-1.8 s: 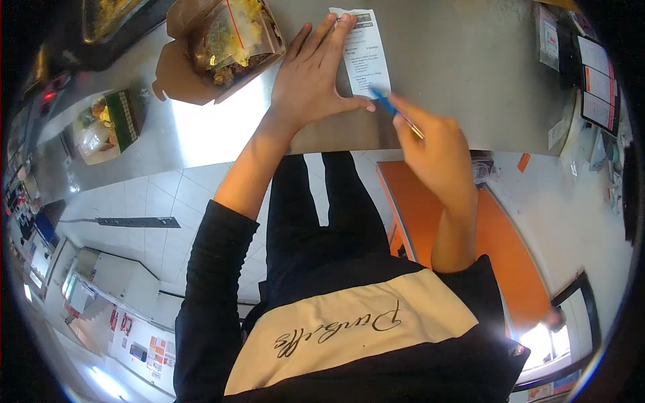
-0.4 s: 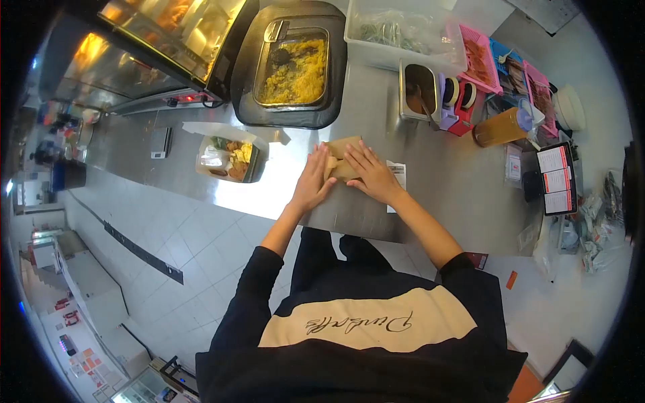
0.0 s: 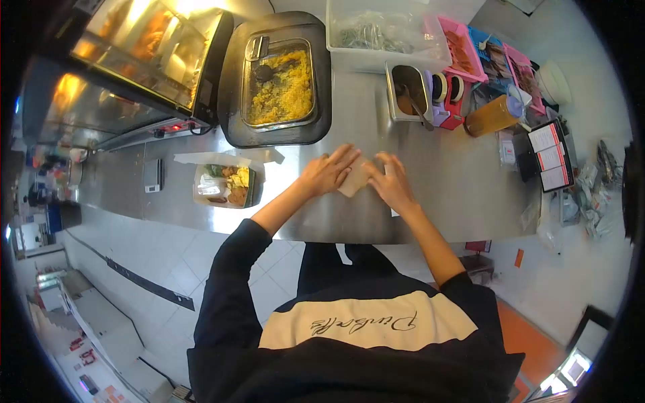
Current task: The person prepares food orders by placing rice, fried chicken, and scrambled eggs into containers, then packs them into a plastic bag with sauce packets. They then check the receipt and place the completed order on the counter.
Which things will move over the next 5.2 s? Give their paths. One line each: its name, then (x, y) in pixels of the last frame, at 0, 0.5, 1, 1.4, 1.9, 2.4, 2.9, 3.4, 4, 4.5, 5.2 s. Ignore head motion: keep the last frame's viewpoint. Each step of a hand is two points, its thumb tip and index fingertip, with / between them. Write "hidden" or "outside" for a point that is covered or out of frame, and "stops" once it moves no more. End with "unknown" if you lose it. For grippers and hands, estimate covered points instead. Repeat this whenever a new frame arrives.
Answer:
white meal box with yellow lettering: (226, 184) (226, 184) (226, 184) (226, 184) (226, 184) (226, 184) (226, 184) (226, 184) (228, 192) (252, 195) (247, 192)
left hand: (348, 173)/(357, 153) (344, 192)/(343, 158) (342, 185)/(348, 164) (348, 172)/(353, 163) (351, 172)/(354, 162) (348, 169)/(351, 162) (353, 171)/(355, 164) (262, 196)/(259, 201) (199, 226)/(195, 225) (215, 212)/(221, 208) (214, 180)/(212, 175)
right hand: (367, 184)/(368, 167) (352, 186)/(360, 181) (351, 176)/(359, 177) (356, 169)/(363, 173) (357, 168)/(364, 171) (360, 180)/(367, 175) (358, 179)/(364, 178) (304, 160)/(306, 140) (224, 195)/(223, 167) (259, 184)/(267, 181) (250, 164)/(255, 156)

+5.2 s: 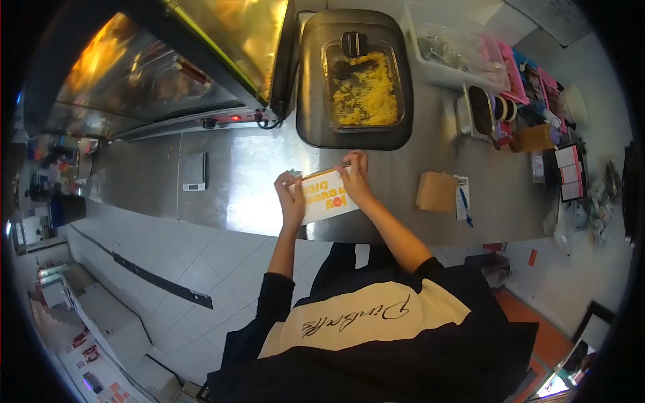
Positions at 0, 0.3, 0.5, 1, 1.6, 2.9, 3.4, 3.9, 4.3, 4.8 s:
white meal box with yellow lettering: (326, 195) (342, 202) (350, 193) (452, 188) (492, 189) stops
white paper receipt: (462, 197) (462, 197) (462, 197) (462, 197) (462, 197) (470, 191) (476, 186) (447, 191) stops
left hand: (297, 183)/(292, 177) (337, 207)/(320, 194) (373, 212)/(349, 186) (472, 220)/(470, 178) (492, 189)/(485, 189) (471, 210)/(468, 188) (477, 204)/(473, 185) (448, 196)/(447, 181) (444, 199)/(443, 180) (443, 204)/(447, 183)
right hand: (338, 167)/(346, 160) (425, 177)/(430, 172) (502, 168)/(508, 168) (514, 136)/(508, 135) (504, 161)/(502, 158) (519, 136)/(517, 134) (511, 144)/(513, 143) (505, 151)/(507, 150) (502, 176)/(501, 165) (456, 194)/(465, 185)

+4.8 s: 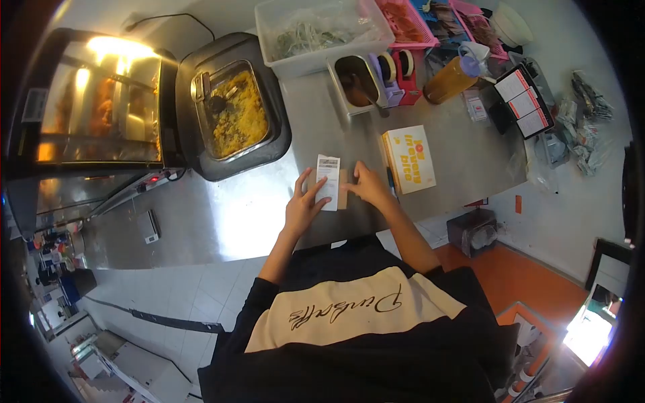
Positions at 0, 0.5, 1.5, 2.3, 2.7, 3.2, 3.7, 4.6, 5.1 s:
brown cardboard takeout box: (337, 189) (341, 186) (324, 190) (405, 155) stops
white paper receipt: (328, 183) (334, 182) (331, 188) (422, 156) stops
clear plastic carrier bag: hidden hidden hidden hidden (537, 177) (555, 185) (578, 212) (519, 184) (519, 166)
left hand: (328, 200)/(324, 179) (340, 200)/(327, 181) (334, 202)/(313, 175) (424, 149)/(405, 132) (534, 170)/(537, 162) (541, 180)/(545, 162) (577, 192)/(569, 201) (521, 192)/(512, 192) (477, 158)/(477, 144)
right hand: (350, 182)/(358, 169) (415, 85)/(412, 88) (333, 185)/(340, 170) (503, 168)/(502, 162) (541, 179)/(543, 174) (573, 191)/(571, 188) (588, 205)/(585, 207) (525, 177)/(521, 176) (551, 170)/(553, 173)

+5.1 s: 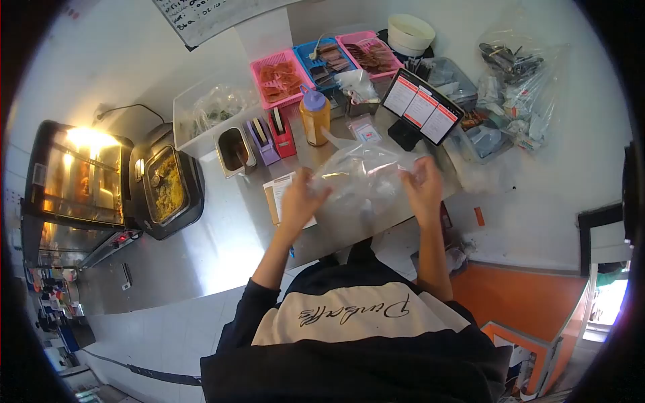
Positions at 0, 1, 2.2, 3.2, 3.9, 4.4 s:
brown cardboard takeout box: (276, 201) (276, 201) (276, 201) (276, 201) (321, 168) (315, 160)
white meal box with yellow lettering: (286, 191) (286, 191) (286, 191) (286, 191) (286, 191) (265, 200)
white paper receipt: (281, 196) (281, 196) (281, 196) (281, 196) (321, 171) (313, 159)
clear plastic carrier bag: (363, 179) (346, 175) (365, 179) (353, 203) (351, 221) (340, 215)
left hand: (310, 187)/(302, 174) (339, 182)/(327, 183) (335, 163)/(338, 166) (322, 222)/(305, 218) (328, 243)/(322, 250) (308, 240)/(315, 242)
right hand: (418, 166)/(423, 168) (364, 86)/(367, 81) (382, 172)/(383, 171) (385, 200)/(380, 200) (331, 181)/(305, 160) (290, 199)/(249, 196)

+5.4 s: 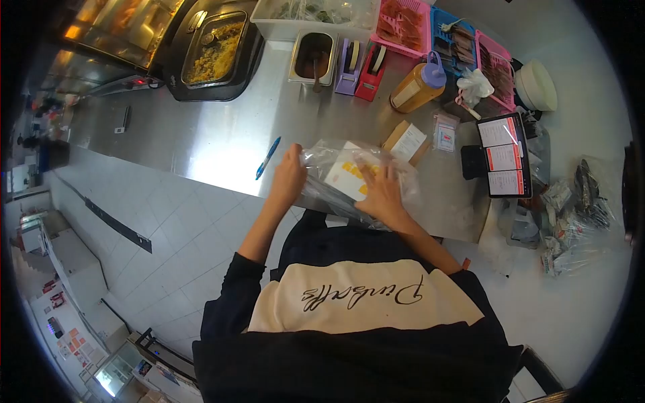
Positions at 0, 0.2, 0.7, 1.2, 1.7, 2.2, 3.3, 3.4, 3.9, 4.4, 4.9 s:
brown cardboard takeout box: (406, 143) (406, 143) (404, 140) (428, 168) (347, 179) hidden (406, 179) (411, 160) (373, 164) stops
white meal box with yellow lettering: (355, 172) (344, 176) (352, 187) (352, 187) (352, 187) (352, 187) (412, 186) (428, 181) (369, 165) stops
white paper receipt: (407, 144) (407, 144) (403, 144) (378, 164) (349, 187) hidden (403, 179) (402, 147) (376, 164) stops
clear plastic carrier bag: (358, 181) (344, 177) (356, 187) (361, 183) (363, 182) (367, 182) (412, 178) (430, 170) (390, 154) (386, 155) (392, 164)
left hand: (298, 164)/(298, 150) (290, 150)/(284, 142) (326, 168)/(314, 165) (330, 147)/(338, 140) (330, 154)/(337, 151) (392, 207)/(392, 169) (425, 152)/(426, 155) (432, 116)/(427, 134) (386, 139)/(377, 146) (387, 159)/(382, 157) (380, 166)/(390, 155)
right hand: (358, 203)/(355, 159) (348, 198)/(341, 161) (392, 158)/(405, 120) (418, 189)/(435, 136) (350, 204)/(344, 164) (381, 235)/(382, 188) (425, 206)/(457, 199) (439, 198)/(471, 186) (447, 82)/(444, 81) (440, 62)/(442, 61) (425, 143)/(427, 141)

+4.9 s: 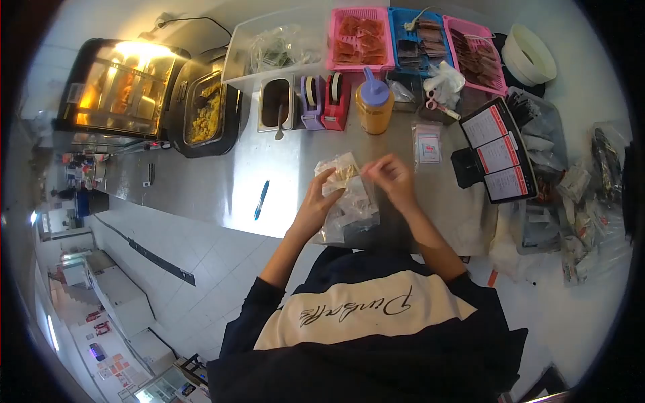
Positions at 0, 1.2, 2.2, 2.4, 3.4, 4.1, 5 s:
clear plastic carrier bag: (345, 196) (341, 190) (356, 186) (356, 189) (360, 186) (310, 221) (281, 198)
left hand: (332, 201)/(340, 188) (348, 197)/(347, 192) (345, 191)/(341, 193) (339, 194)/(339, 194) (335, 193)/(338, 180) (284, 232)/(287, 224) (274, 206)/(279, 197)
right hand: (373, 169)/(377, 166) (356, 194)/(356, 190) (375, 195)/(375, 195) (433, 185)/(435, 178) (499, 202)/(512, 187) (333, 125)/(341, 119) (331, 116)/(344, 108)

